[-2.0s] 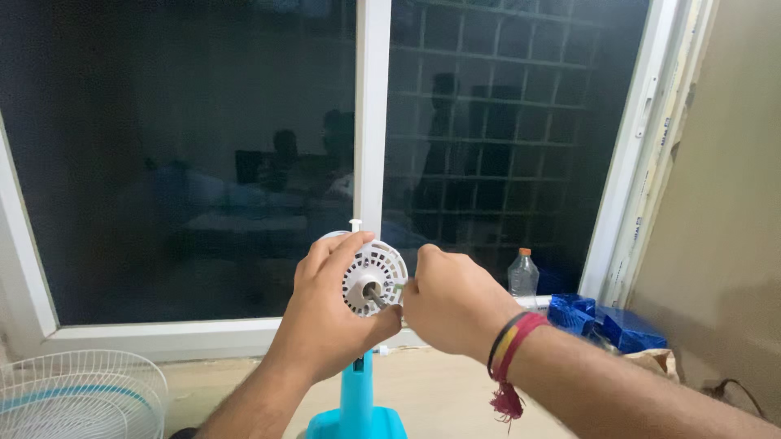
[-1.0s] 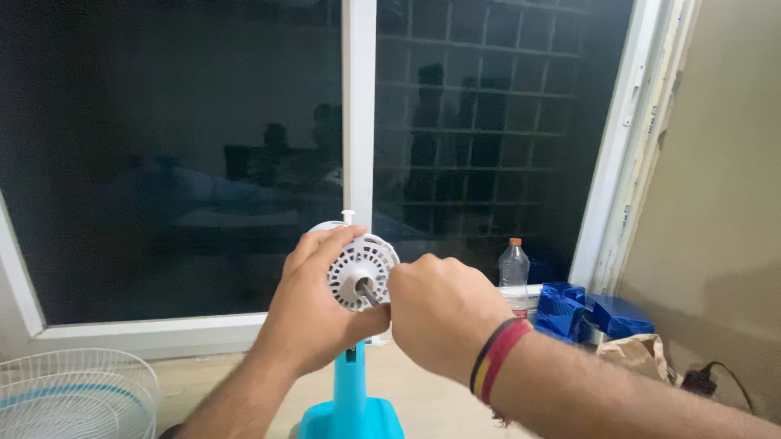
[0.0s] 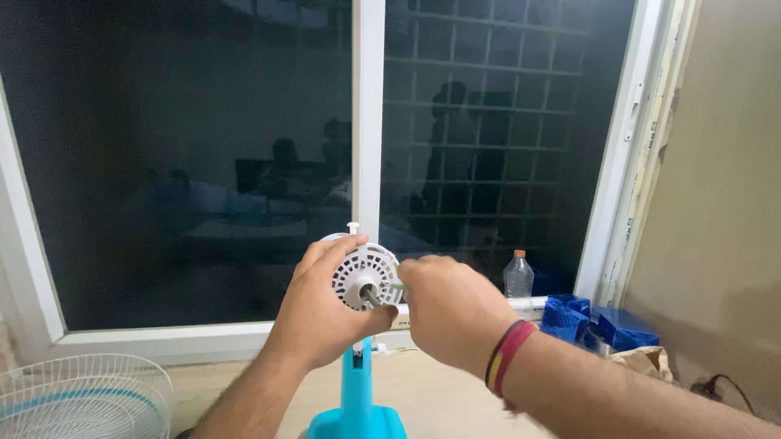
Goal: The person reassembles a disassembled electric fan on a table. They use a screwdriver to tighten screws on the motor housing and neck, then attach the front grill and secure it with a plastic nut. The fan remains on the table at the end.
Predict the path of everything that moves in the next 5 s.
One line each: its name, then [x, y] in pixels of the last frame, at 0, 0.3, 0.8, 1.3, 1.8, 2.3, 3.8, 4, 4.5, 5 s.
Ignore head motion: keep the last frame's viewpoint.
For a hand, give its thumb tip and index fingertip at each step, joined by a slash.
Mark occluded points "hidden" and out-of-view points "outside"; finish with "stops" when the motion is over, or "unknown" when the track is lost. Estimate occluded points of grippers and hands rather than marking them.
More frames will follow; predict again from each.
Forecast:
right hand: [410, 300]/[411, 295] [399, 308]/[413, 300] [413, 322]/[415, 310] [420, 306]/[421, 305] [400, 289]/[406, 312] [410, 304]/[410, 296] [412, 300]/[413, 303] [412, 319]/[413, 309] [399, 291]/[406, 307] [393, 302]/[407, 308]

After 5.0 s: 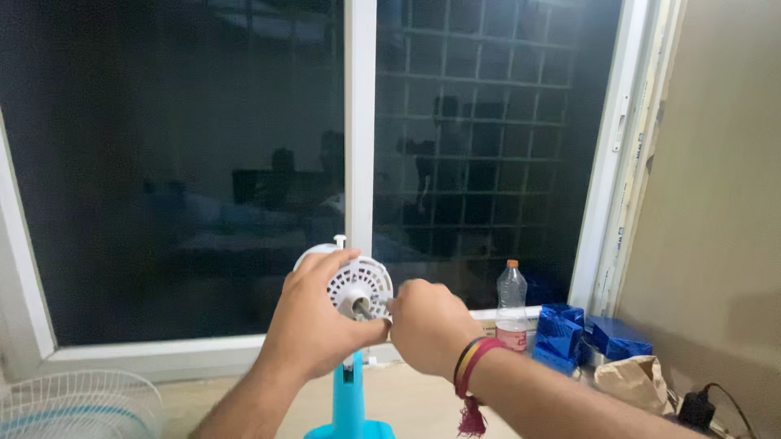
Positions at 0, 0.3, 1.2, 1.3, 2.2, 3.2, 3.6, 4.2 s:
left hand: [385, 330]/[353, 250] [382, 328]/[352, 247] [382, 325]/[353, 246] [381, 329]/[355, 248] [378, 333]/[351, 248] [374, 338]/[348, 250] [376, 348]/[352, 254] [368, 347]/[345, 254]
right hand: [388, 309]/[402, 315] [394, 306]/[401, 304] [414, 328]/[383, 313] [402, 311]/[398, 319] [386, 308]/[392, 316] [385, 310]/[390, 322] [382, 308]/[389, 315] [382, 308]/[374, 316]

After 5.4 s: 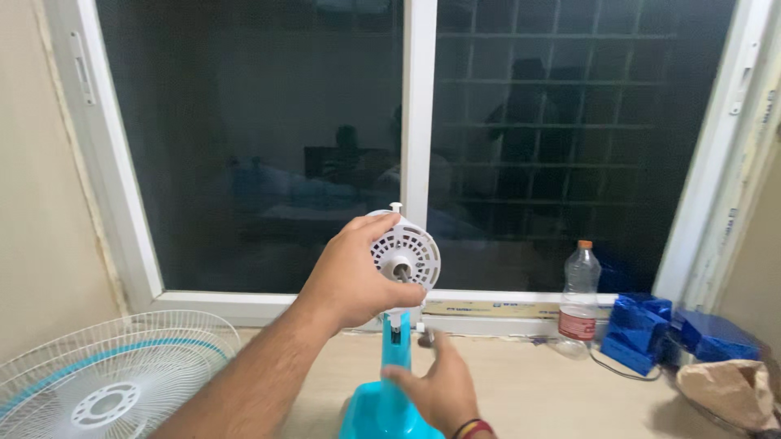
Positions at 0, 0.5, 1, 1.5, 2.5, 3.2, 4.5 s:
teal and white table fan body: [395, 349] [415, 335] [450, 363] [434, 360] [436, 361] [439, 349] [439, 349]
green-handled screwdriver: [426, 341] hidden hidden hidden [455, 353] [438, 405] [436, 402]
left hand: [416, 299]/[394, 216] [364, 231]/[353, 215] [350, 296]/[361, 312] [336, 309]/[351, 324] [361, 341]/[363, 309] [308, 377]/[305, 376] [413, 414]/[409, 405]
right hand: [389, 370]/[423, 333] [427, 378]/[425, 331] [484, 375]/[466, 350] [464, 360]/[448, 348] [458, 367]/[454, 356] [439, 417]/[441, 405] [427, 419]/[426, 410]

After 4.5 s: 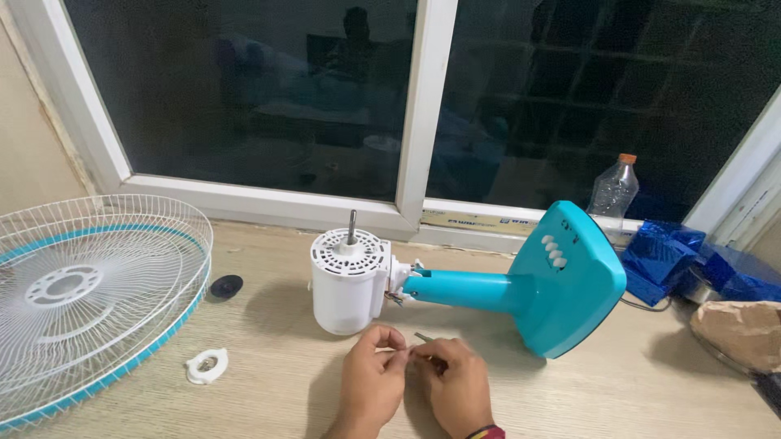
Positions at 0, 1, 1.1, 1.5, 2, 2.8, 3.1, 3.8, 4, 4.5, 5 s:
green-handled screwdriver: [431, 343] hidden hidden hidden [452, 339] stops
small metal screw: [410, 351] [411, 310] [411, 306] [411, 290] [409, 286] hidden hidden hidden hidden [412, 286] hidden
left hand: [404, 352]/[401, 343] [414, 307]/[406, 288] [413, 312]/[410, 287] [410, 301]/[414, 285] [394, 272]/[416, 271] [395, 271]/[417, 274] stops
right hand: [419, 359]/[419, 350] [430, 304]/[433, 300] [428, 298]/[430, 295] [419, 298]/[421, 293] [415, 294]/[417, 289] [413, 292]/[418, 292] [409, 294]/[417, 288] [414, 292]/[417, 291] [412, 292]/[418, 291] [414, 289]/[415, 293] [421, 292]/[421, 294]

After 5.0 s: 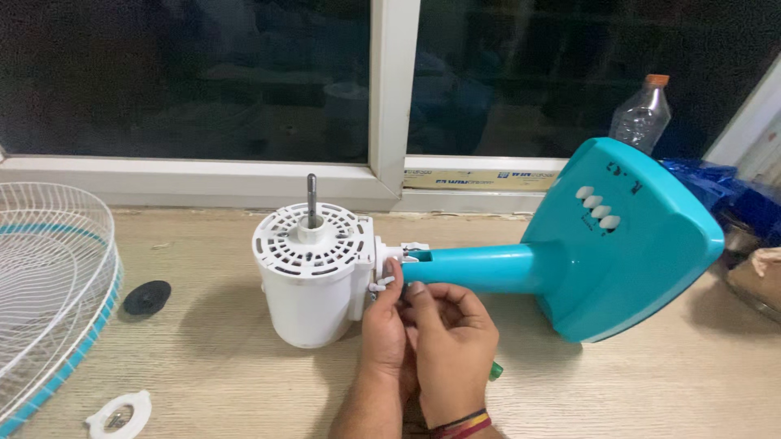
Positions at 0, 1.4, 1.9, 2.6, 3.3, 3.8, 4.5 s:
green-handled screwdriver: [470, 352] [470, 349] [468, 348] [475, 351] [481, 334] [440, 328] [442, 330]
left hand: [387, 262]/[413, 269] [389, 247]/[425, 277] [391, 264]/[428, 283] [390, 250]/[428, 270] [389, 253]/[409, 243] [392, 256]/[414, 245] [391, 252]/[417, 244]
right hand: [421, 291]/[421, 293] [437, 289]/[452, 291] [421, 288]/[450, 288] [439, 290]/[457, 289] [485, 329]/[485, 323] [437, 334]/[435, 307] [440, 332]/[438, 306]

